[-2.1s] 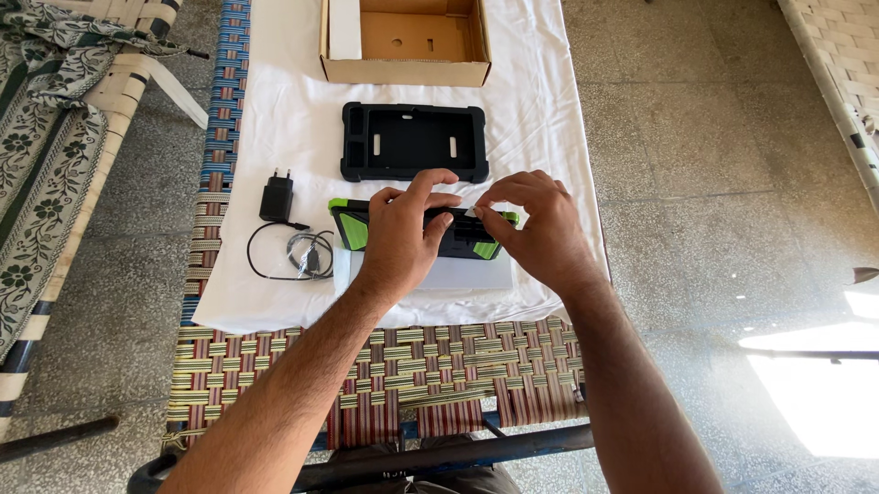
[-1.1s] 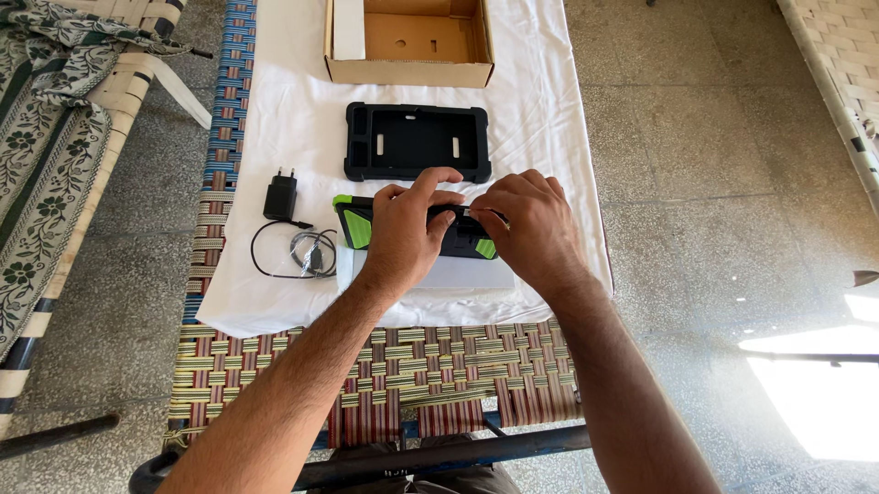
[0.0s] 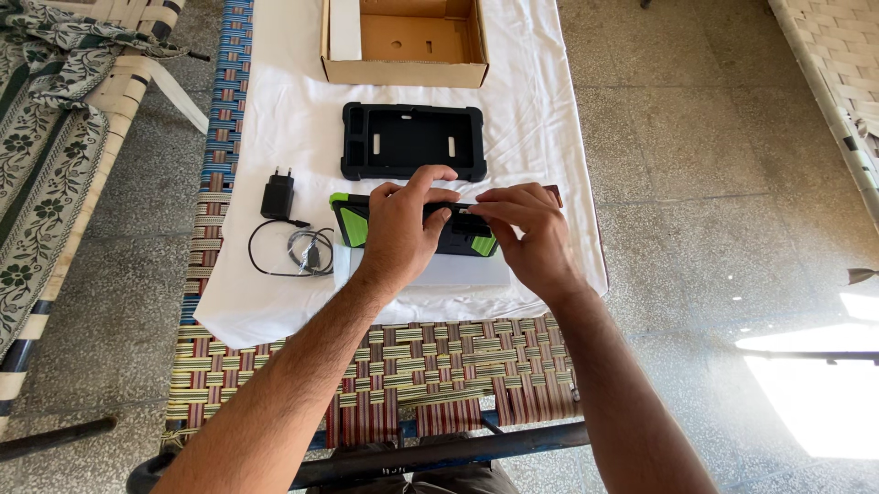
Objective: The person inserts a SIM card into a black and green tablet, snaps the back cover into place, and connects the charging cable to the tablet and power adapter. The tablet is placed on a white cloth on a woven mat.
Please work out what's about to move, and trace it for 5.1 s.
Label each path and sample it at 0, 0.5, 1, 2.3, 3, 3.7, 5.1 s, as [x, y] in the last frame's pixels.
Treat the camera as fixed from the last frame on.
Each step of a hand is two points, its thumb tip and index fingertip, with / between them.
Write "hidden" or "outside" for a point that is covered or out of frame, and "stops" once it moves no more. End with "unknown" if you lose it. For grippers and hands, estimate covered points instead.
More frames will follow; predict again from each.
black and green tablet: [427, 225] [426, 225] [426, 225] [421, 227] [422, 226] [421, 227] [426, 199]
left hand: [449, 213]/[452, 180] [450, 214]/[454, 181] [450, 213]/[454, 180] [446, 221]/[450, 183] [458, 233]/[446, 201] [462, 231]/[446, 204] [395, 238]/[439, 203]
right hand: [487, 219]/[475, 207] [494, 223]/[474, 213] [489, 223]/[473, 213] [471, 252]/[497, 192] [475, 228]/[487, 201] [476, 227]/[487, 204] [496, 182]/[492, 172]

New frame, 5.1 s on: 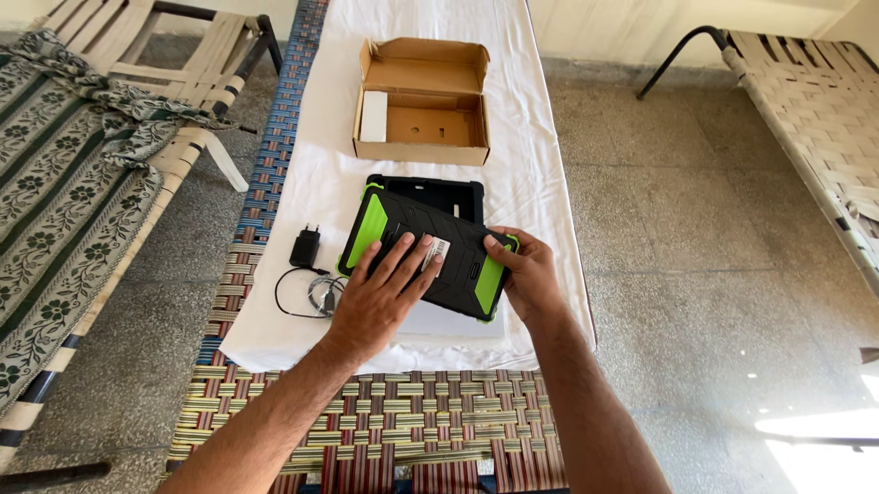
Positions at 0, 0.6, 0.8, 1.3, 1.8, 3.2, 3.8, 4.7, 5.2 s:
black and green tablet: [429, 252] [438, 235] [436, 245] [453, 229] [452, 246] [492, 225] [506, 259] [461, 278] [453, 281]
black rubber tablet case: [429, 195] [429, 195] [429, 195] [429, 195] [429, 195] [404, 201] [401, 247] [416, 301] [418, 298]
left hand: [399, 286]/[438, 256] [417, 246]/[418, 242] [398, 237]/[418, 240] [382, 234]/[392, 228] [368, 222]/[387, 219] [374, 219]/[371, 219] [363, 260]/[362, 253] [366, 294]/[367, 297] [377, 294]/[374, 294]
right hand: [492, 241]/[489, 232] [482, 233]/[462, 229] [470, 248]/[461, 234] [498, 239]/[492, 239] [518, 243]/[508, 230] [544, 234]/[544, 223] [571, 262]/[562, 250] [513, 269]/[511, 261] [495, 280]/[511, 247]

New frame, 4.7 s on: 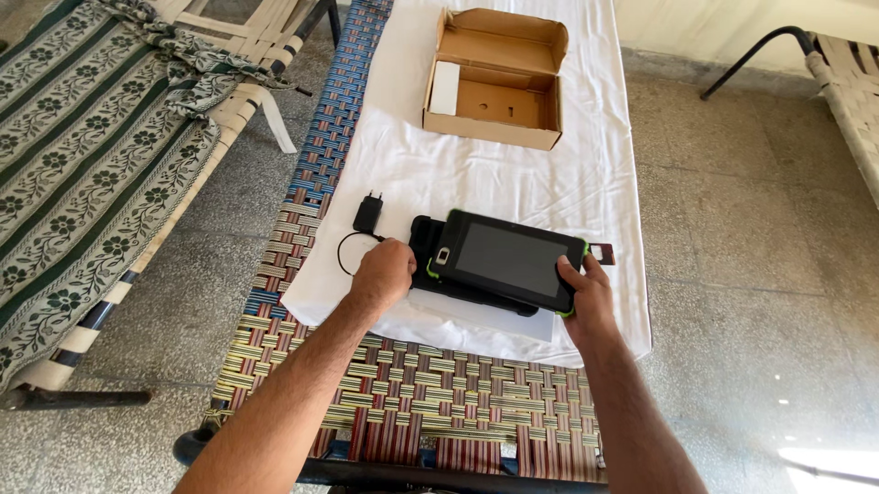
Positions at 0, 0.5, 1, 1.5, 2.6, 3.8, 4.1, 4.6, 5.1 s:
black and green tablet: [508, 262] [500, 264] [499, 271] [489, 268] [486, 261] [481, 262] stops
black rubber tablet case: [467, 279] [466, 273] [462, 270] [459, 269] [457, 258] [449, 241] [455, 234] [450, 234] [460, 231]
left hand: [409, 267]/[410, 269] [419, 268]/[416, 268] [419, 239]/[419, 242] [429, 235]/[425, 236] [430, 215]/[431, 217] [417, 217]/[422, 206] [417, 210]/[432, 198] [391, 189]/[425, 202] [427, 212]/[433, 215]
right hand: [565, 259]/[562, 250] [546, 267]/[564, 236] [542, 265]/[550, 252] [483, 273]/[495, 227] [469, 308]/[464, 216] [457, 295]/[470, 206] [452, 293]/[472, 202] [446, 290]/[465, 203] [455, 295]/[463, 205]

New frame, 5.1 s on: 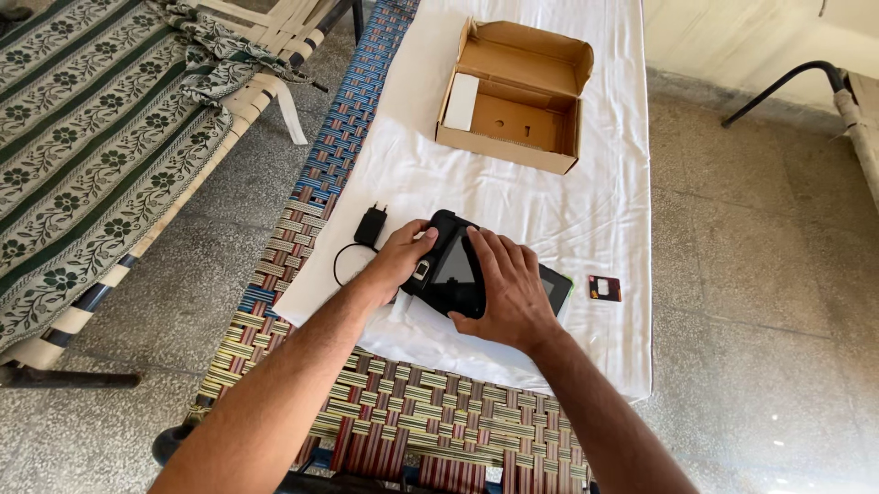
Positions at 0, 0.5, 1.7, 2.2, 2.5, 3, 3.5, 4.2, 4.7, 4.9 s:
black and green tablet: [486, 280] [490, 272] [528, 257] [515, 264] [511, 255] [503, 262] [500, 263] [496, 266] stops
black rubber tablet case: [474, 281] [480, 274] [530, 241] [520, 249] [513, 249] [506, 249] [504, 247] [497, 256] stops
left hand: [436, 229]/[441, 230] [425, 228]/[431, 232] [468, 287]/[458, 269] [507, 232]/[489, 184] [484, 196]/[495, 187] [477, 214]/[484, 187] [492, 206]/[499, 172] [469, 208]/[494, 193] [464, 212]/[493, 197] [459, 220]/[482, 201]
right hand: [458, 319]/[475, 228] [565, 262]/[553, 255] [583, 214]/[587, 197] [546, 224]/[550, 200] [534, 205]/[549, 185] [497, 252]/[521, 222] [497, 242]/[513, 232] [492, 235]/[510, 225] [488, 234]/[517, 238] [487, 234]/[514, 238]

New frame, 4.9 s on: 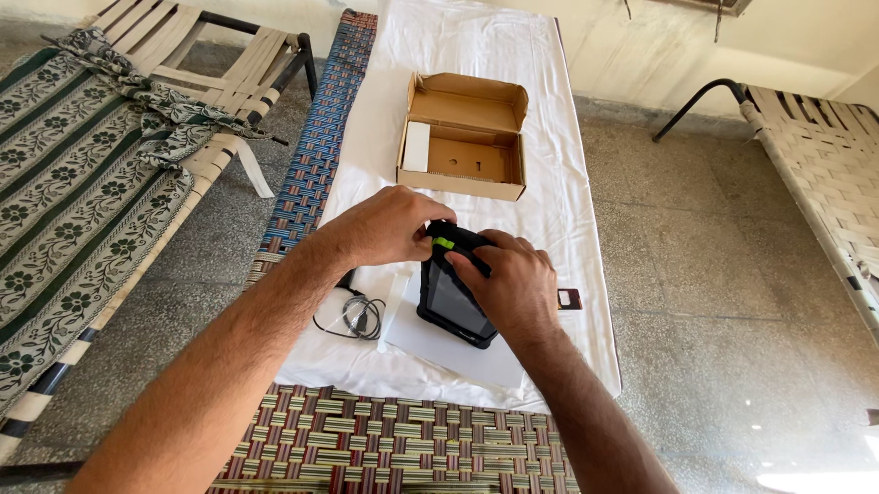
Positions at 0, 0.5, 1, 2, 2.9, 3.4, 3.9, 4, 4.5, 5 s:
black and green tablet: [461, 291] [462, 295] [468, 290] [488, 294] [500, 282] [508, 281] [497, 279] [495, 278] [494, 276] [482, 284]
black rubber tablet case: [461, 283] [462, 287] [469, 283] [492, 285] [502, 274] [510, 273] [500, 271] [497, 270] [496, 269] [483, 277]
left hand: [425, 251]/[443, 233] [433, 275]/[452, 225] [453, 245]/[450, 213] [516, 286]/[490, 247] [528, 283]/[495, 244] [536, 283]/[506, 242] [516, 256]/[503, 236] [503, 245]/[496, 238] [461, 225]/[480, 224] [475, 244]/[486, 235]
right hand: [452, 262]/[477, 262] [456, 265]/[473, 258] [477, 256]/[483, 259] [529, 257]/[534, 240] [553, 259]/[551, 237] [563, 272]/[561, 248] [523, 258]/[538, 229] [520, 265]/[531, 232] [523, 270]/[510, 240] [468, 272]/[497, 241]

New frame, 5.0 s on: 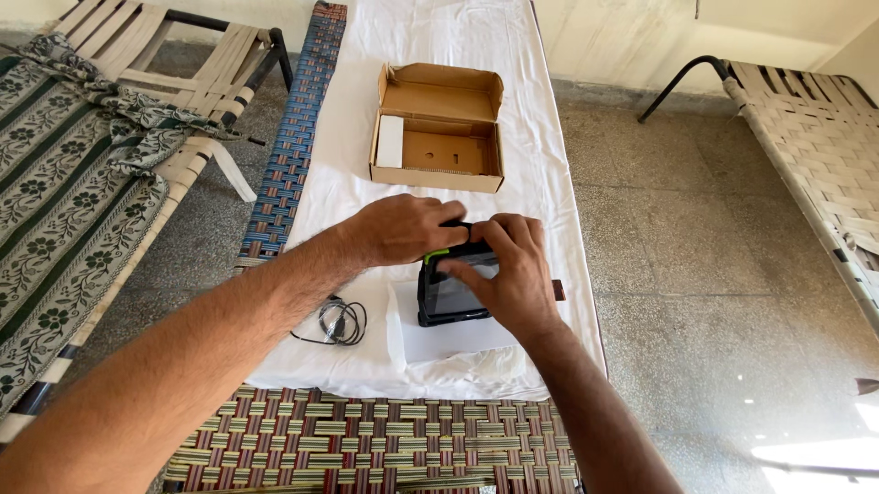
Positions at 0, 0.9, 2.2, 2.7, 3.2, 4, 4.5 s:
black and green tablet: [460, 283] [457, 280] [456, 280] [463, 287] [464, 295] [433, 294] [464, 273]
black rubber tablet case: [460, 276] [457, 275] [457, 274] [464, 281] [465, 290] [433, 293] [467, 269]
left hand: [451, 242]/[462, 232] [423, 260]/[440, 233] [418, 256]/[426, 209] [443, 267]/[440, 243] [444, 288]/[438, 257] [378, 275]/[414, 249] [413, 278]/[387, 232]
right hand: [444, 271]/[472, 238] [442, 263]/[472, 241] [458, 250]/[471, 223] [489, 260]/[490, 242] [490, 282]/[494, 261] [437, 321]/[454, 291] [512, 278]/[524, 254]

